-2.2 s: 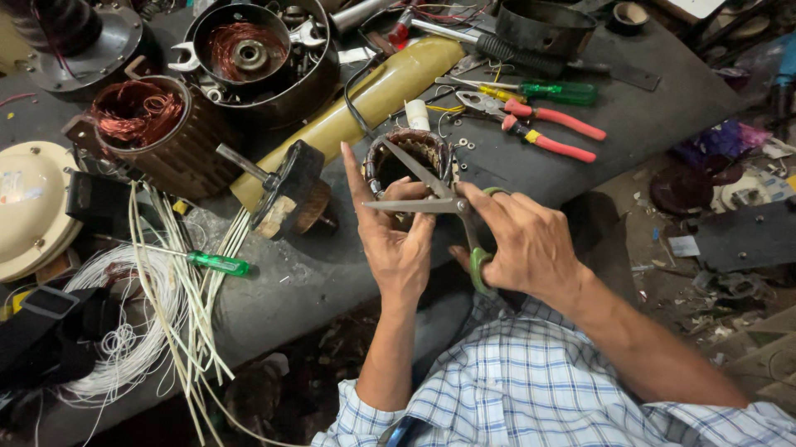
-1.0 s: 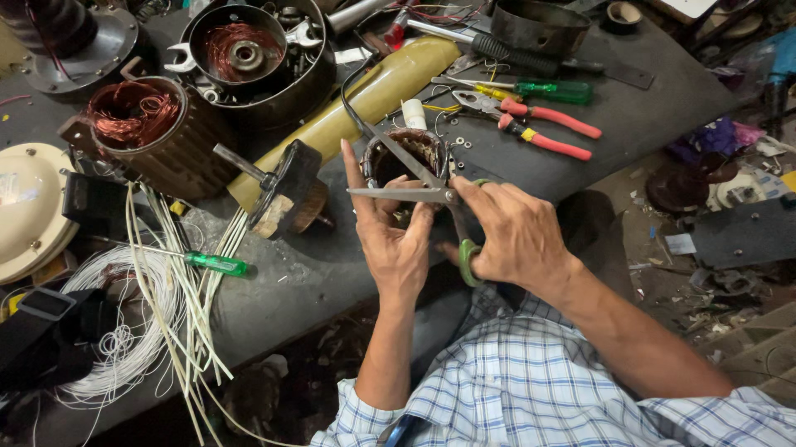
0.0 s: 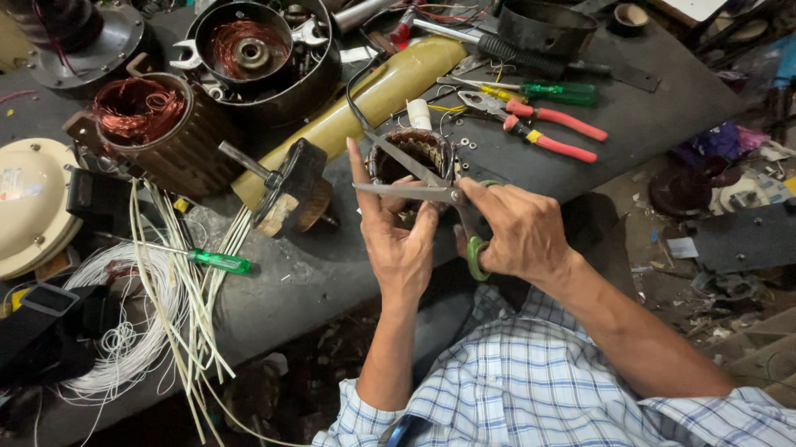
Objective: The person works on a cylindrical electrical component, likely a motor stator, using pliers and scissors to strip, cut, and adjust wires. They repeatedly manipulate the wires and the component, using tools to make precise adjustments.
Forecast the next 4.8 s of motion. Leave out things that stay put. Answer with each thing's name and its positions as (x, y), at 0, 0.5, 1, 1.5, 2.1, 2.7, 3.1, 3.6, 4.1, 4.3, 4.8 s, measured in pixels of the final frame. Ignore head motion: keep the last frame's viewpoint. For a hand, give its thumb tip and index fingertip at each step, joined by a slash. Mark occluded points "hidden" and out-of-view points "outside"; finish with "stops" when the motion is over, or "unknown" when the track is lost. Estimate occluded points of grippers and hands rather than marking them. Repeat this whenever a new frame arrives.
green-handled scissors: (454, 195) (453, 195) (452, 193) (453, 194) (530, 116) (513, 110) stops
left hand: (433, 204)/(345, 150) (433, 203)/(346, 148) (434, 203)/(347, 149) (435, 203)/(346, 146) (448, 200)/(359, 139) (446, 200)/(371, 141) (455, 197)/(377, 145) (458, 197)/(382, 144) stops
right hand: (457, 222)/(465, 175) (457, 229)/(463, 178) (456, 232)/(464, 173) (467, 225)/(464, 175) (525, 171)/(553, 102) (501, 156)/(489, 138) (456, 185)/(450, 177) (459, 186)/(452, 183) (460, 186)/(451, 188) (461, 185)/(452, 187) (461, 185)/(458, 179)

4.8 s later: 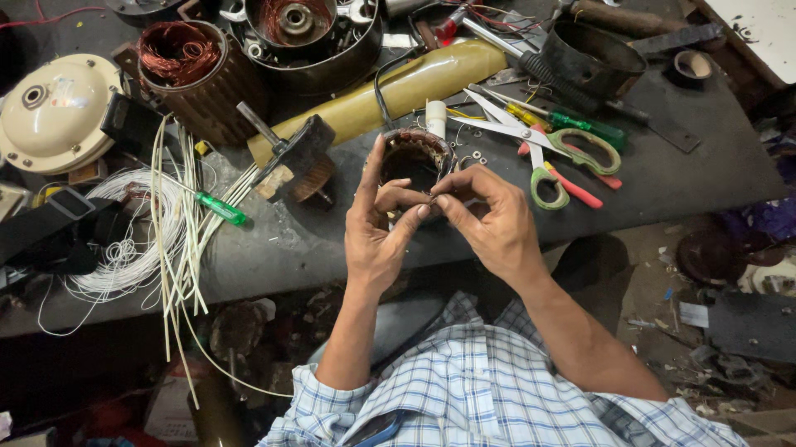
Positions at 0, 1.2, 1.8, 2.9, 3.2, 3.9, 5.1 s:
left hand: (428, 209)/(379, 141) (433, 214)/(387, 144) (430, 215)/(388, 141) (433, 214)/(392, 140) (426, 212)/(384, 140) (426, 216)/(389, 142) (414, 234)/(389, 175)
right hand: (439, 201)/(440, 193) (436, 210)/(439, 194) (441, 209)/(442, 200) (438, 220)/(448, 216) (434, 220)/(443, 214) (434, 222)/(444, 216) (431, 239)/(437, 230)

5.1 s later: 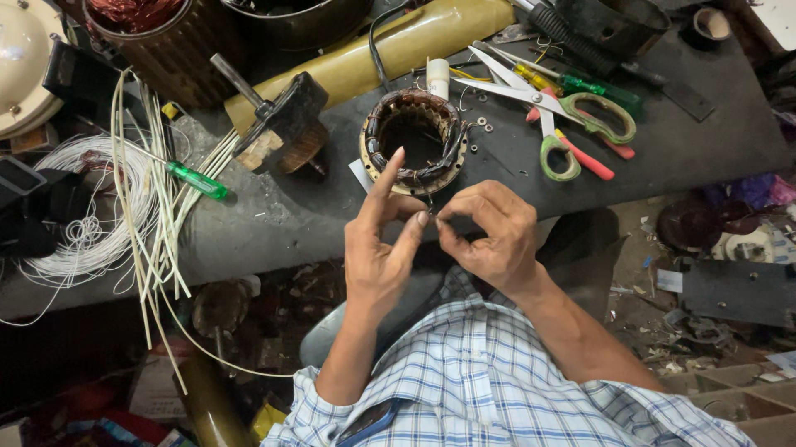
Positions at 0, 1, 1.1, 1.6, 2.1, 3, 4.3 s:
green-handled scissors: (544, 102) (544, 102) (544, 102) (544, 102) (547, 103) (539, 293) (477, 249)
left hand: (422, 216)/(396, 150) (437, 213)/(402, 145) (436, 213)/(402, 144) (436, 216)/(400, 139) (434, 207)/(400, 141) (435, 211)/(393, 141) (431, 213)/(366, 146)
right hand: (440, 220)/(449, 212) (475, 203)/(473, 200) (469, 211)/(470, 192) (457, 205)/(458, 185) (565, 155)/(582, 104) (601, 370)/(523, 298) (494, 294)/(469, 252)

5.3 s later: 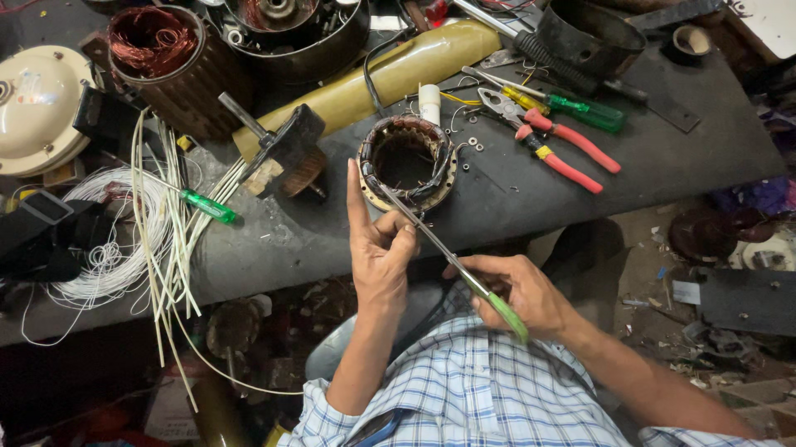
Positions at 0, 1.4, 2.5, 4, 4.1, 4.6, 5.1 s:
green-handled scissors: (458, 264) (580, 162) (601, 279) (624, 359) stops
left hand: (413, 228)/(348, 167) (430, 211)/(400, 150) (422, 199)/(387, 135) (439, 207)/(407, 137) (442, 206)/(408, 137) (448, 210)/(413, 135) (450, 209)/(419, 136)
right hand: (476, 308)/(450, 277) (563, 214)/(600, 145) (576, 335)/(591, 274) (622, 405)/(637, 392) (628, 405)/(629, 388) (613, 398)/(632, 387) (667, 413)/(668, 365)

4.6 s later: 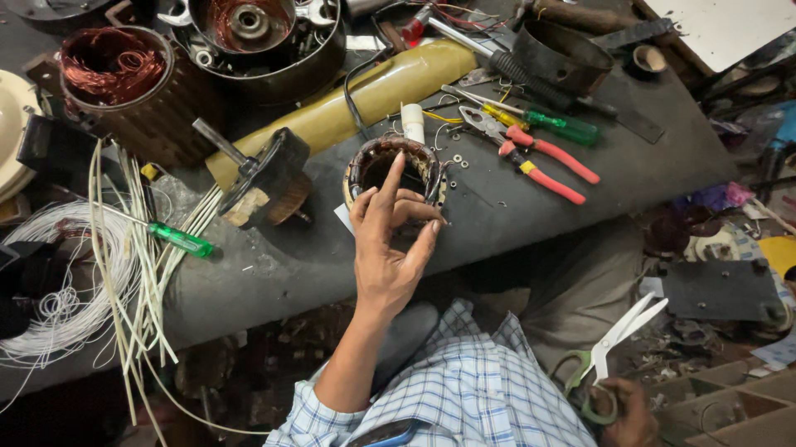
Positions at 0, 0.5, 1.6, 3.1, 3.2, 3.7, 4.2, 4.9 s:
green-handled scissors: (599, 351) (600, 352) (600, 352) (484, 209) (470, 213) (461, 211) (475, 203) (459, 204)
right hand: (592, 388)/(607, 376) (642, 397)/(640, 353) (594, 372)/(648, 311) (480, 215)/(498, 168) (463, 219)/(477, 171) (450, 229)/(461, 169) (464, 226)/(479, 160) (451, 229)/(450, 163)

